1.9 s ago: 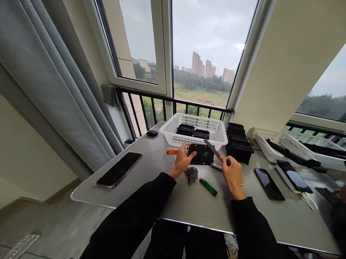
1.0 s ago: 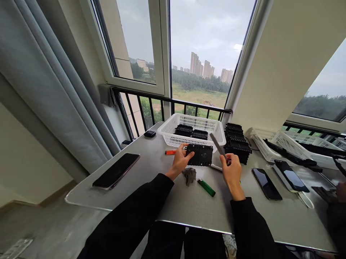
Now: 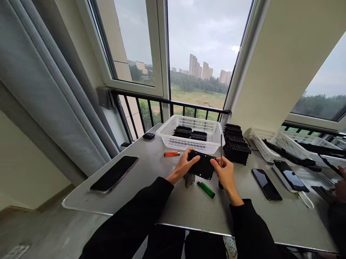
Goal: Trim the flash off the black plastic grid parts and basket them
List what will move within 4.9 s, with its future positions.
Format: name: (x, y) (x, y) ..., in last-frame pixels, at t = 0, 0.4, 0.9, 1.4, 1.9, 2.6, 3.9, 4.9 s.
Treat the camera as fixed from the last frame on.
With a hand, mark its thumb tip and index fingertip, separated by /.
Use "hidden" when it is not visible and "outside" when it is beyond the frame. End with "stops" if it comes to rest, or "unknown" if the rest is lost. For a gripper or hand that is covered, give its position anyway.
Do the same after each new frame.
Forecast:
black plastic grid part: (202, 165) (199, 154) (203, 160) (203, 158) (201, 162) (202, 160) (194, 153) (207, 125)
metal file with black and yellow handle: (221, 161) (221, 163) (223, 162) (218, 163) (217, 162) (205, 168) (211, 154) (227, 124)
left hand: (198, 157)/(196, 153) (192, 149)/(194, 149) (203, 162)/(200, 151) (201, 160)/(198, 153) (201, 159)/(199, 153) (198, 160)/(195, 155) (194, 150)/(189, 148) (205, 122)/(202, 116)
right hand: (211, 160)/(214, 165) (208, 161)/(211, 164) (215, 157)/(217, 165) (213, 157)/(213, 164) (218, 156)/(213, 162) (202, 166)/(202, 177) (211, 151)/(211, 162) (223, 118)/(220, 131)

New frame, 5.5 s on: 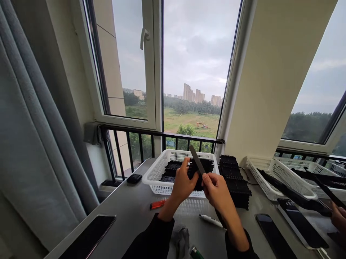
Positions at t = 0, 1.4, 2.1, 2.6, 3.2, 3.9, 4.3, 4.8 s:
black plastic grid part: (200, 173) (199, 171) (197, 170) (198, 171) (194, 169) stops
metal file with black and yellow handle: (206, 178) (224, 176) (228, 172) (213, 174) (225, 172) (217, 174) stops
left hand: (199, 171)/(196, 165) (195, 167)/(187, 161) (195, 165)/(192, 162) (195, 167)/(192, 164) (193, 165)/(189, 160) stops
right hand: (202, 174)/(202, 188) (214, 169)/(213, 171) (227, 166)/(224, 175) (212, 170)/(220, 179) (220, 166)/(226, 179) (216, 168)/(223, 180) (217, 168)/(224, 180) (214, 170)/(222, 182)

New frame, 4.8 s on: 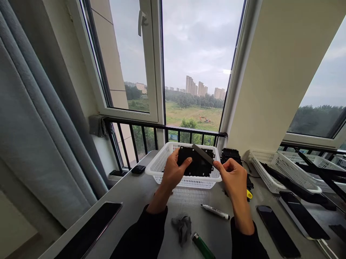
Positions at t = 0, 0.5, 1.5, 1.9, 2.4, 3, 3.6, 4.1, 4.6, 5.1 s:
black plastic grid part: (195, 162) (194, 161) (200, 166) (199, 157) (196, 165) (196, 164) (194, 162) (196, 170) (204, 159) (202, 157)
metal file with black and yellow handle: (220, 168) (226, 166) (227, 167) (223, 170) (221, 164) (207, 170) (224, 165) (222, 175) (230, 169) (232, 166)
left hand: (194, 157)/(190, 153) (192, 157)/(189, 152) (195, 154)/(192, 154) (193, 156)/(186, 152) (196, 159)/(191, 156) (196, 160)/(190, 157) (195, 159)/(187, 154) (198, 165)/(188, 164) (193, 154)/(197, 151) (197, 157)/(194, 150)
right hand: (215, 162)/(223, 174) (222, 159)/(227, 170) (215, 160)/(216, 162) (213, 161)/(212, 166) (219, 158)/(214, 169) (206, 163)/(208, 177) (219, 159)/(218, 169) (210, 167)/(209, 162) (217, 161)/(219, 154) (219, 158)/(220, 158)

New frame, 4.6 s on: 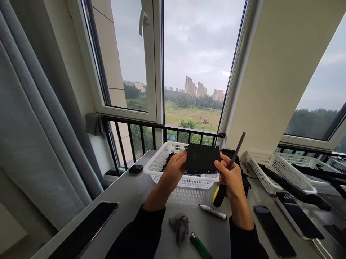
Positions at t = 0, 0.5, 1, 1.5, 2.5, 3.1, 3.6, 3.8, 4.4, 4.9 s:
black plastic grid part: (203, 158) (201, 157) (196, 149) (196, 152) (192, 154) (202, 160) (202, 152) (204, 153) (191, 166) (193, 164)
metal file with black and yellow handle: (229, 169) (230, 166) (212, 168) (210, 171) (225, 171) (225, 168) (217, 171) (217, 174) (214, 176) (220, 173)
left hand: (192, 154)/(196, 151) (196, 157)/(192, 150) (192, 160)/(186, 147) (191, 154)/(185, 149) (188, 153)/(183, 147) (199, 158)/(193, 154) (204, 164)/(195, 164) (209, 170)/(201, 167) (196, 167)/(181, 141) (191, 165)/(178, 151)
right hand: (216, 160)/(218, 154) (218, 158)/(218, 158) (204, 164)/(212, 180) (201, 166)/(207, 180) (217, 164)/(223, 178) (211, 161)/(220, 165) (201, 163)/(206, 156) (202, 164)/(207, 153) (201, 179)/(198, 165) (211, 168)/(220, 182)

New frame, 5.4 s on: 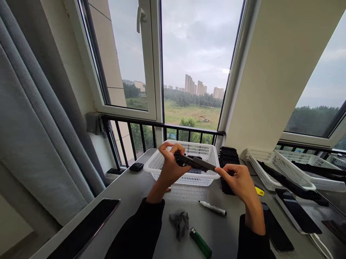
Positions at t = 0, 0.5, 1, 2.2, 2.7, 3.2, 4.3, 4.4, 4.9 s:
black plastic grid part: (191, 162) (191, 162) (191, 162) (191, 164) (193, 166) (195, 166) (201, 155) (201, 153) (194, 158)
metal file with black and yellow handle: (225, 173) (226, 172) (226, 171) (220, 169) (217, 170) (215, 169) (229, 170) (227, 170) (229, 165)
right hand: (214, 168)/(222, 181) (214, 167)/(223, 181) (215, 166)/(224, 180) (210, 166)/(220, 177) (204, 170)/(213, 174) (213, 161)/(214, 169) (213, 161)/(216, 155) (211, 163)/(213, 161) (218, 160)/(218, 166)

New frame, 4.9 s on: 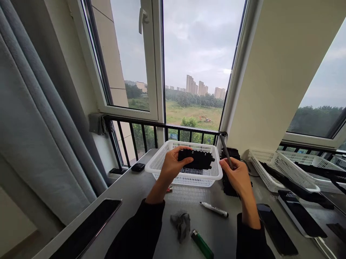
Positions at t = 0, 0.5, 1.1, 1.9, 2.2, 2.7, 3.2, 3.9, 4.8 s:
black plastic grid part: (196, 159) (198, 162) (197, 160) (199, 164) (198, 162) (199, 164) (196, 168) (172, 194) hidden
metal file with black and yellow handle: (231, 165) (220, 171) (226, 174) (225, 173) (228, 175) (227, 168) (225, 181) (219, 220) (217, 229)
left hand: (195, 159)/(191, 152) (189, 163)/(195, 159) (190, 161)/(192, 159) (191, 163)/(195, 162) (191, 163)/(194, 160) (196, 164)/(197, 160) (192, 167)/(186, 155) (161, 184)/(172, 178) unknown
right hand: (220, 161)/(220, 167) (212, 167)/(222, 180) (217, 167)/(226, 180) (217, 168)/(228, 182) (218, 168)/(229, 182) (217, 167)/(217, 170) (211, 179)/(209, 178) (213, 217)/(212, 215) (206, 219)/(204, 216)

